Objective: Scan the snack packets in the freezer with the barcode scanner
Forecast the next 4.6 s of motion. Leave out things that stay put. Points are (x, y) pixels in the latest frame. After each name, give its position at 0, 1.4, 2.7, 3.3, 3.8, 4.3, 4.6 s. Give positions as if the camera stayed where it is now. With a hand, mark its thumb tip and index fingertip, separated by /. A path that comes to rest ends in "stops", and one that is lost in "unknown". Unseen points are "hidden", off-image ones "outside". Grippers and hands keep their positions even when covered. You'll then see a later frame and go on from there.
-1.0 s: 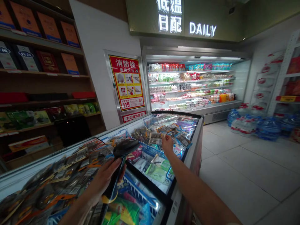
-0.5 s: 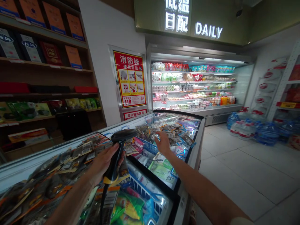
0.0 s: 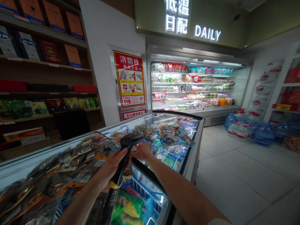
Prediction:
black and yellow barcode scanner: (127, 148) (128, 159) (153, 137) (153, 138) (169, 144) (171, 147) (168, 149)
clear snack packet with orange trim: hidden hidden hidden (129, 163) (127, 165) (126, 167) (132, 139)
left hand: (129, 149)/(130, 158) (130, 161)/(129, 171) (156, 133)/(156, 140) (153, 136)/(155, 138) unknown

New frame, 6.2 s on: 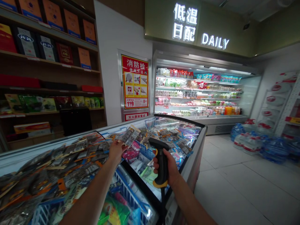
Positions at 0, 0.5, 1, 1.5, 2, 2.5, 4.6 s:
black and yellow barcode scanner: (161, 155) (164, 153) (158, 156) (160, 155) (177, 147) (171, 149) (170, 152)
clear snack packet with orange trim: (130, 136) (134, 146) (133, 140) (133, 139) (140, 136) (150, 137) hidden
left hand: (123, 141)/(123, 140) (128, 142)/(128, 139) (129, 144)/(127, 133) (129, 144)/(128, 132) (138, 138)/(134, 132) (145, 144)/(146, 138) (121, 145)/(122, 147)
right hand: (163, 149)/(154, 152) (166, 148)/(158, 148) (160, 151)/(153, 156) (163, 149)/(154, 152) (177, 143)/(173, 144) (172, 145)/(167, 145) (172, 148)/(165, 148)

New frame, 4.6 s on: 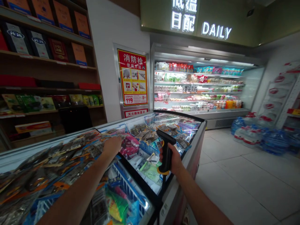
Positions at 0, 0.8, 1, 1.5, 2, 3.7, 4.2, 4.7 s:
black and yellow barcode scanner: (166, 148) (167, 148) (167, 148) (159, 153) (157, 153) (173, 147) (165, 148) (162, 150)
clear snack packet with orange trim: hidden (126, 140) (126, 139) (125, 138) (122, 134) hidden hidden hidden
clear snack packet with blue trim: hidden hidden hidden hidden hidden hidden (127, 147) (130, 138)
left hand: (118, 142)/(120, 143) (117, 138)/(120, 138) (117, 138)/(120, 137) (119, 140)/(119, 137) (117, 138)/(120, 132) (128, 140)/(127, 132) (126, 145)/(120, 143) (123, 138)/(123, 135)
right hand: (168, 143)/(162, 143) (170, 143)/(162, 143) (169, 143)/(161, 144) (161, 145)/(153, 151) (158, 145)/(150, 150) (175, 141)/(168, 143) (167, 142)/(160, 144) (164, 143)/(157, 147)

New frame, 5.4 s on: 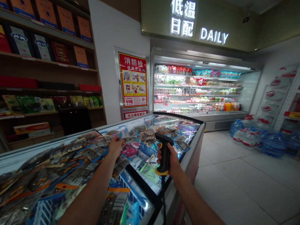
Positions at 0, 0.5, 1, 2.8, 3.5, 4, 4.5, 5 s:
black and yellow barcode scanner: (165, 149) (173, 144) (168, 145) (177, 145) (167, 147) (163, 149) (160, 151) (160, 151)
clear packet of dark snacks: hidden hidden hidden hidden (119, 167) (131, 148) (131, 146) (131, 144)
right hand: (167, 143)/(160, 145) (173, 138)/(170, 142) (169, 138)/(165, 143) (178, 139)/(173, 142) (168, 140)/(164, 144) (164, 141)/(159, 146) (161, 142)/(155, 149) (161, 142)/(154, 148)

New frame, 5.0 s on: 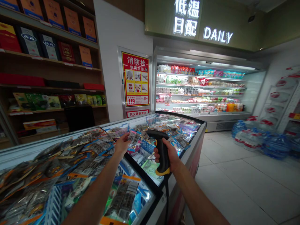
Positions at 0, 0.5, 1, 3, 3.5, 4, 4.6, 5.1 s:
black and yellow barcode scanner: (161, 147) (159, 144) (166, 143) (163, 144) (169, 143) (165, 144) (161, 145) (160, 146)
dark snack packet with orange ends: (124, 199) (124, 199) (124, 199) (131, 139) (144, 141) hidden hidden hidden
right hand: (162, 139)/(156, 144) (160, 136)/(155, 140) (166, 136)/(162, 141) (164, 137)/(159, 141) (170, 136)/(166, 141) (166, 136)/(161, 141) (162, 137)/(158, 142) (161, 138)/(156, 143)

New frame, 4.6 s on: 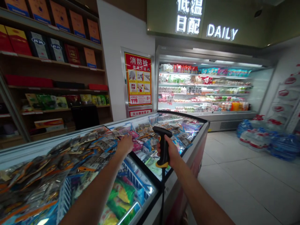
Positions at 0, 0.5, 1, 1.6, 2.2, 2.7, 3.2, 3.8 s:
black and yellow barcode scanner: (163, 142) (162, 143) (161, 144) (161, 142) (159, 141) (161, 138) (173, 139) (166, 141)
clear snack packet with blue ends: hidden (109, 140) (119, 137) (132, 132) (135, 133) (138, 133) hidden hidden
left hand: (132, 141)/(132, 138) (114, 142)/(102, 138) unknown
right hand: (165, 135)/(160, 140) (163, 136)/(159, 141) (163, 136)/(158, 142) (163, 135)/(158, 140) (161, 133)/(156, 139) (163, 131)/(159, 137) (174, 132)/(171, 137) (166, 134)/(163, 139)

